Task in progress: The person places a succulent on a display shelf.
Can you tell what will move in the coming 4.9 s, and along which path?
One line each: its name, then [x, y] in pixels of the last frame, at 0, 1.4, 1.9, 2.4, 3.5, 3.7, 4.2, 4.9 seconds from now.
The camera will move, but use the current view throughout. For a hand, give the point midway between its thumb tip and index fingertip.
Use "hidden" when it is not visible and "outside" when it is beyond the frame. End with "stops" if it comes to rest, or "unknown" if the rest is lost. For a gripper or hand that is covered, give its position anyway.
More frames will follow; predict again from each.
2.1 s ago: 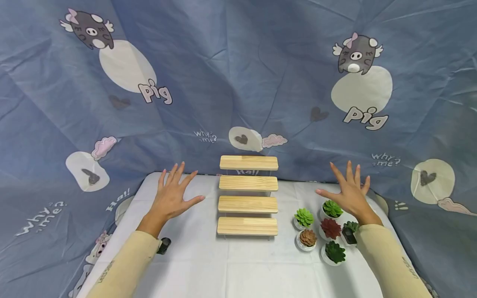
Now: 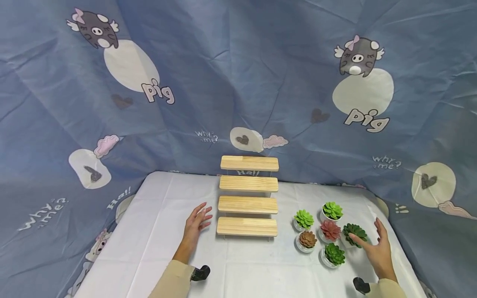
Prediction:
dark green succulent in square white pot: [353, 235] [353, 236] [354, 237] [354, 236] [361, 221] [357, 216] [338, 200] [307, 177]
left hand: [200, 206] [216, 222] stops
right hand: [360, 224] [349, 239] [349, 240] [350, 239] [356, 222] [353, 218] [334, 202] [306, 180]

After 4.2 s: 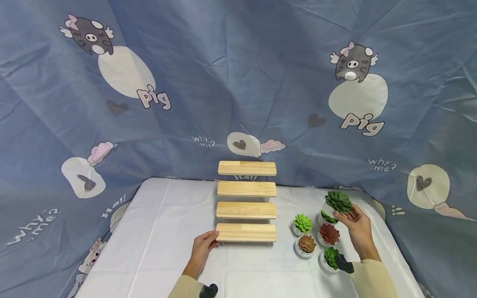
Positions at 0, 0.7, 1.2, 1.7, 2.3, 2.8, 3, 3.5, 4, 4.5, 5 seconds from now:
dark green succulent in square white pot: [336, 204] [305, 181] [286, 169] [263, 160] [243, 157] [237, 159] stops
right hand: [332, 206] [304, 184] [289, 172] [264, 161] [241, 159] [234, 160] [232, 160] [233, 159] [244, 163] [266, 173] [293, 183]

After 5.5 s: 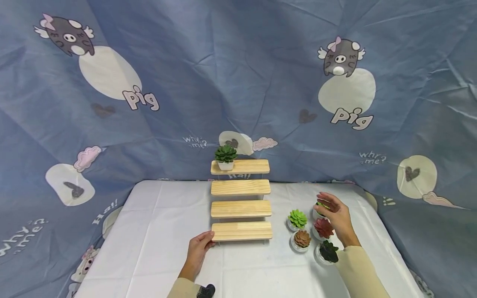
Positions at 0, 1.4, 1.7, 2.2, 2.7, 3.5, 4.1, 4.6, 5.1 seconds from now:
green succulent in round white pot: [326, 252] [328, 253] [328, 253] [331, 252] [335, 244] [327, 221] [306, 202] [290, 189] [274, 176]
right hand: [312, 199] [320, 247] [318, 251] [322, 249] [326, 241] [319, 218] [300, 201] [287, 189] [269, 176]

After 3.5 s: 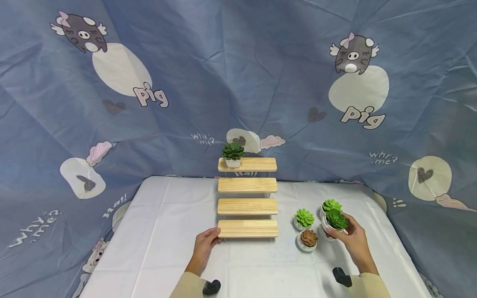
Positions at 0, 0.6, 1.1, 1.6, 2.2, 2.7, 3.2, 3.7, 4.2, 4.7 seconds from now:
green succulent in round white pot: [335, 221] [314, 201] [298, 188] [282, 174] [268, 161] [261, 158] [257, 157] stops
right hand: [327, 218] [308, 200] [295, 188] [277, 175] [262, 162] [255, 158] [251, 157] [253, 158] [271, 166] [296, 178]

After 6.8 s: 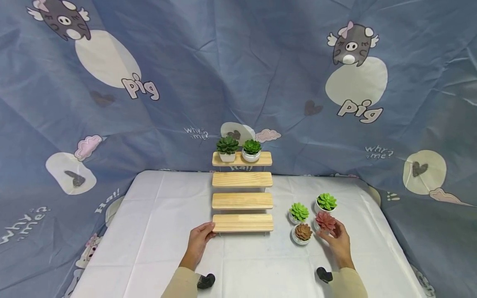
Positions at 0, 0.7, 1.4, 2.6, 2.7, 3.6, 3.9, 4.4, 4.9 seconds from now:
red succulent in white pot: [324, 222] [325, 222] [328, 221] [305, 200] [302, 198] [267, 180] [256, 176] [242, 173] [229, 175]
right hand: [320, 225] [320, 225] [322, 223] [299, 201] [296, 198] [261, 181] [251, 178] [236, 175] [223, 175]

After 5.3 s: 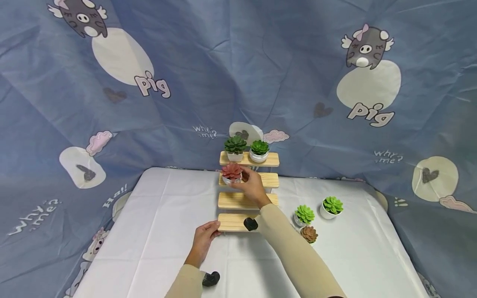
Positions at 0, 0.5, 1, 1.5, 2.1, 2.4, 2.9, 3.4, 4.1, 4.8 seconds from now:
brown succulent in white pot: [309, 235] [309, 235] [309, 235] [309, 235] [309, 235] [309, 235] [308, 235] [309, 234] [306, 224] [288, 202]
right hand: [227, 174] [231, 175] [259, 182] [292, 192] [311, 216] [307, 228] [301, 235] [301, 234] [299, 223] [281, 202]

